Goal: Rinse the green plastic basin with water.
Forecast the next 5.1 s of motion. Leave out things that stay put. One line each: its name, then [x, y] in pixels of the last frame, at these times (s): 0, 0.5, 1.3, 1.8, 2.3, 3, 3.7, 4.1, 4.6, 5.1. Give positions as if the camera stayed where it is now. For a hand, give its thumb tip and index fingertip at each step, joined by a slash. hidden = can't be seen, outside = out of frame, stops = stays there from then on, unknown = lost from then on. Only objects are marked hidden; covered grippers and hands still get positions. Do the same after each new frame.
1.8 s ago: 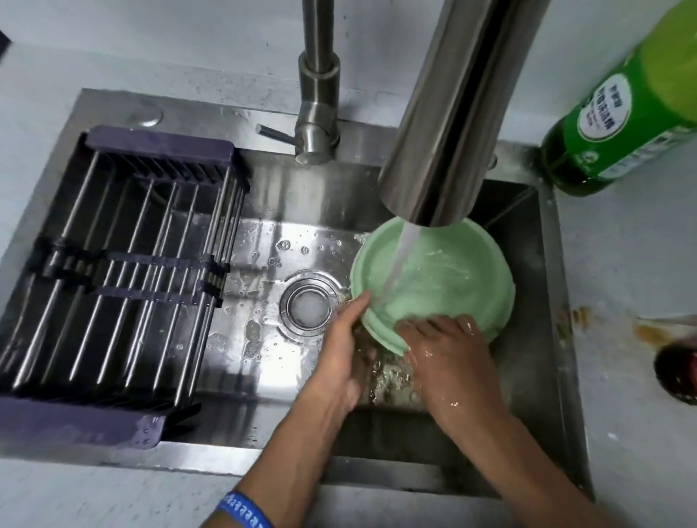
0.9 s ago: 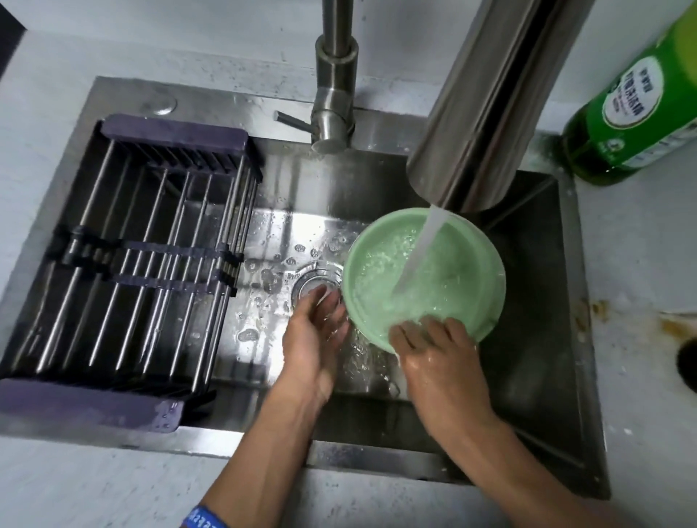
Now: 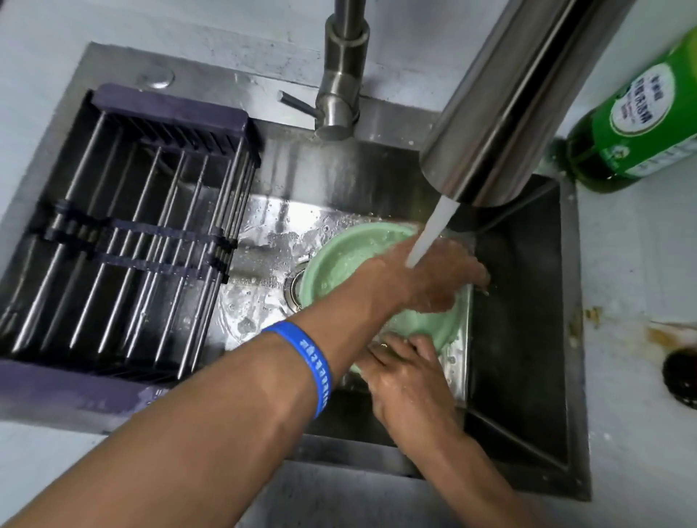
green plastic basin: [381, 288] [364, 245] [369, 312] [414, 315] [389, 326] [393, 273] [347, 291] [392, 268] [355, 292] [375, 286]
left hand: [434, 285]/[447, 280] [322, 248]/[303, 215] [414, 271]/[400, 254] [362, 280]/[348, 249] [322, 270]/[345, 281] [317, 250]/[349, 253] [263, 246]/[272, 256] [298, 239]/[343, 247] [284, 247]/[314, 253] [403, 370]/[403, 299]
right hand: [384, 382]/[357, 353] [342, 305]/[346, 263] [434, 280]/[400, 275] [475, 289]/[447, 280] [443, 307]/[416, 305] [442, 268]/[440, 244] [404, 286]/[387, 270] [434, 281]/[434, 238] [409, 281]/[385, 274] [409, 265]/[437, 254]

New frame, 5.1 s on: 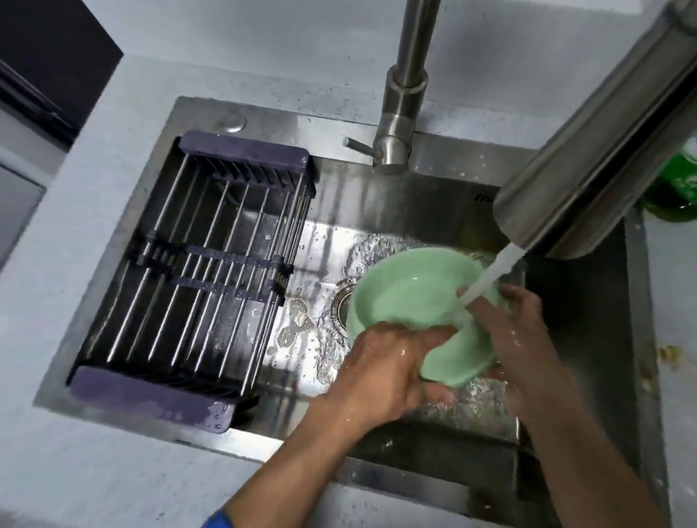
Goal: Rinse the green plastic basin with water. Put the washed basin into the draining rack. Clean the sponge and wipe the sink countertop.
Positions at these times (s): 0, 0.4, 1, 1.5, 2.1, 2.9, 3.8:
green plastic basin: [425, 314] [461, 309] [394, 279] [306, 245] [215, 262] [220, 266] [220, 266]
yellow and green sponge: [502, 286] [502, 286] [502, 286] [502, 286] [504, 280] [427, 333] [441, 268]
left hand: [457, 401]/[455, 328] [433, 345]/[429, 336] [386, 327]/[368, 282] [285, 351]/[276, 328] [252, 342]/[237, 300] [414, 271]/[417, 270] [442, 252]/[467, 273]
right hand: [461, 295]/[489, 283] [495, 324]/[539, 284] [456, 292]/[438, 286] [444, 311]/[435, 308] [478, 296]/[478, 278] [410, 292]/[398, 297] [451, 252]/[434, 252]

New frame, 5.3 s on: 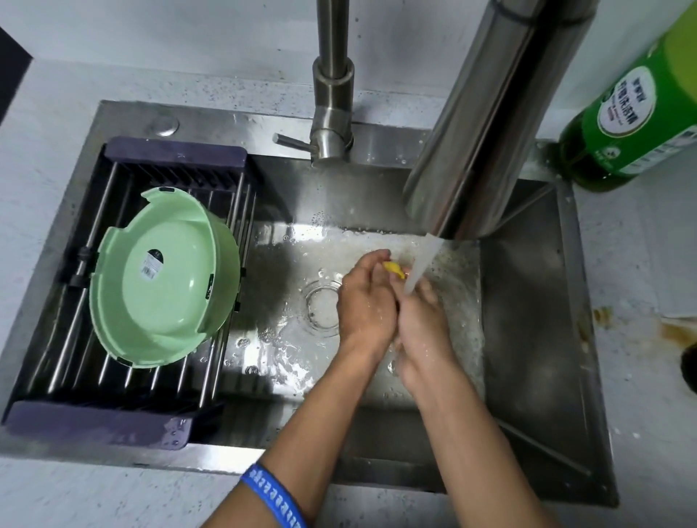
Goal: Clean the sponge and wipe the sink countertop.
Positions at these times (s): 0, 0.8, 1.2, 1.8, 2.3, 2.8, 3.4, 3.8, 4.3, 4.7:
yellow and green sponge: [394, 274] [399, 298] [395, 293] [391, 287] [388, 290] [388, 278] [391, 281] [394, 283] [386, 292] [382, 289]
left hand: [394, 265]/[405, 255] [401, 240]/[420, 257] unknown
right hand: [393, 275]/[387, 270] [408, 263]/[393, 248] unknown

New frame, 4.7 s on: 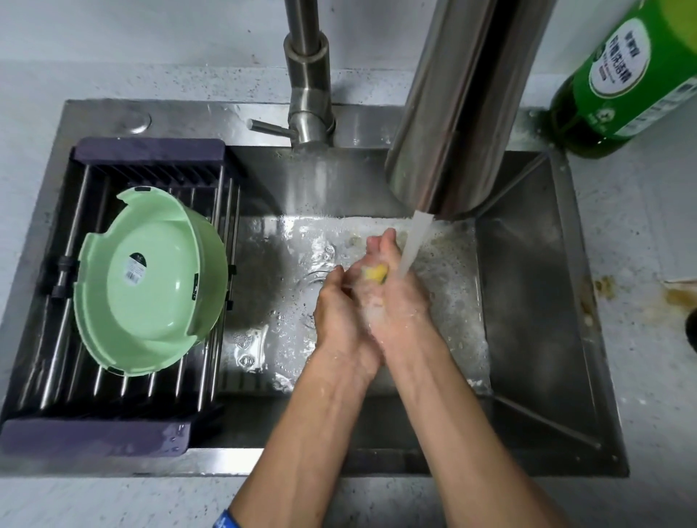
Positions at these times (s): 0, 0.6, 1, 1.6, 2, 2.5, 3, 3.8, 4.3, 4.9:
yellow and green sponge: [376, 275] [374, 272] [382, 274] [419, 275] [488, 273] [609, 210] [603, 345] [364, 296] [391, 276] [389, 277]
left hand: [350, 271]/[371, 266] [341, 253]/[366, 245] [353, 248]/[370, 241] [398, 262]/[425, 255] [448, 223]/[470, 217] [472, 256]/[494, 251] [460, 279]/[481, 269] [375, 267]/[382, 233] [388, 261]/[407, 245] [353, 222]/[392, 240]
right hand: [371, 230]/[361, 243] [370, 285]/[375, 215] [375, 238]/[369, 219] [421, 232]/[421, 228] [490, 257]/[487, 238] [615, 240]/[602, 206] [605, 387]/[590, 343] [362, 218]/[356, 235] [401, 240]/[390, 238] [367, 254]/[373, 246]

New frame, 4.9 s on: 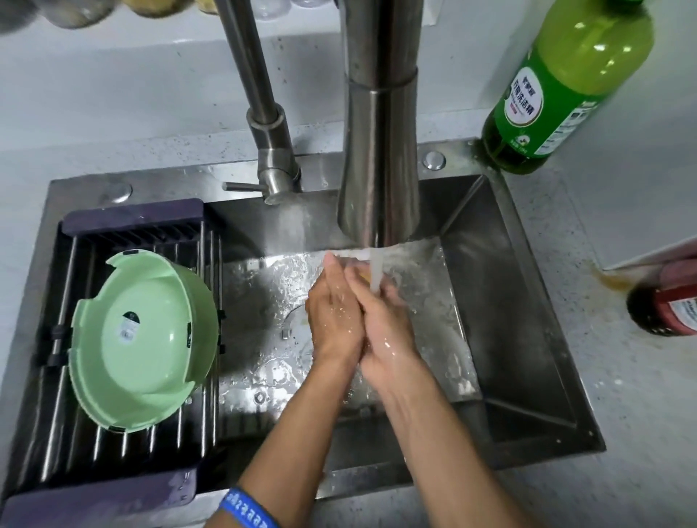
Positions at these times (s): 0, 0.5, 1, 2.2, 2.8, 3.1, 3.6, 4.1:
yellow and green sponge: [365, 300] [364, 301] [391, 265] hidden [651, 386] [660, 388] [652, 291] hidden
sauce bottle with red cap: [669, 307] [669, 307] [669, 307] [669, 307] [669, 307] outside [638, 239] outside
left hand: [326, 256]/[362, 267] [318, 269]/[350, 269] [390, 258]/[408, 250] [350, 286]/[391, 295] [656, 313]/[654, 284] outside [677, 288]/[605, 246] outside
right hand: [342, 283]/[346, 275] [356, 252]/[348, 266] [376, 274]/[360, 268] [377, 272]/[376, 293] [666, 371]/[687, 357] [649, 399]/[673, 359] [609, 317]/[623, 273] [576, 343]/[558, 306]

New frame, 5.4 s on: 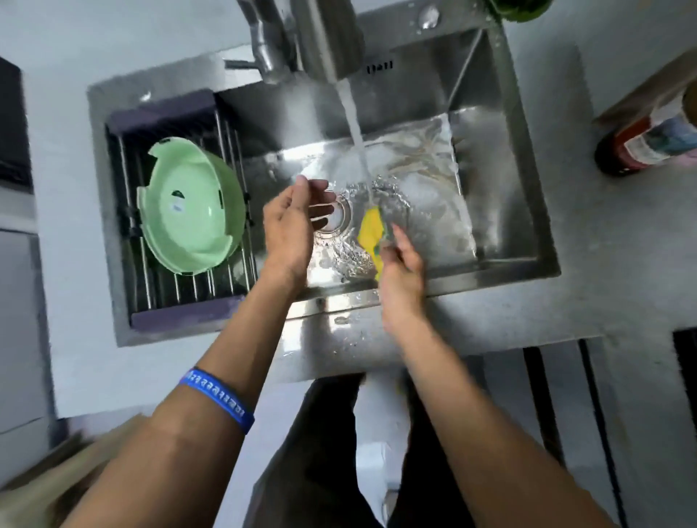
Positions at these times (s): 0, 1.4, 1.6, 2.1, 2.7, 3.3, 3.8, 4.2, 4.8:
yellow and green sponge: [375, 237] [361, 133] [358, 137] [351, 147] [346, 147] [338, 252] [240, 332] [359, 282] [340, 133]
left hand: [294, 179]/[325, 190] [348, 118]/[354, 105] [347, 112]/[367, 121] [293, 108]/[331, 118] [296, 114]/[340, 120] [232, 202]/[271, 205] [180, 306]/[202, 296] [244, 272]/[262, 277] [333, 127]/[308, 109]
right hand: [378, 238]/[381, 217] [345, 120]/[343, 114] [352, 125]/[343, 119] [329, 130]/[343, 112] [346, 121]/[329, 119] [329, 232]/[321, 230] [252, 352]/[238, 315] [357, 305]/[365, 269] [349, 123]/[318, 131]

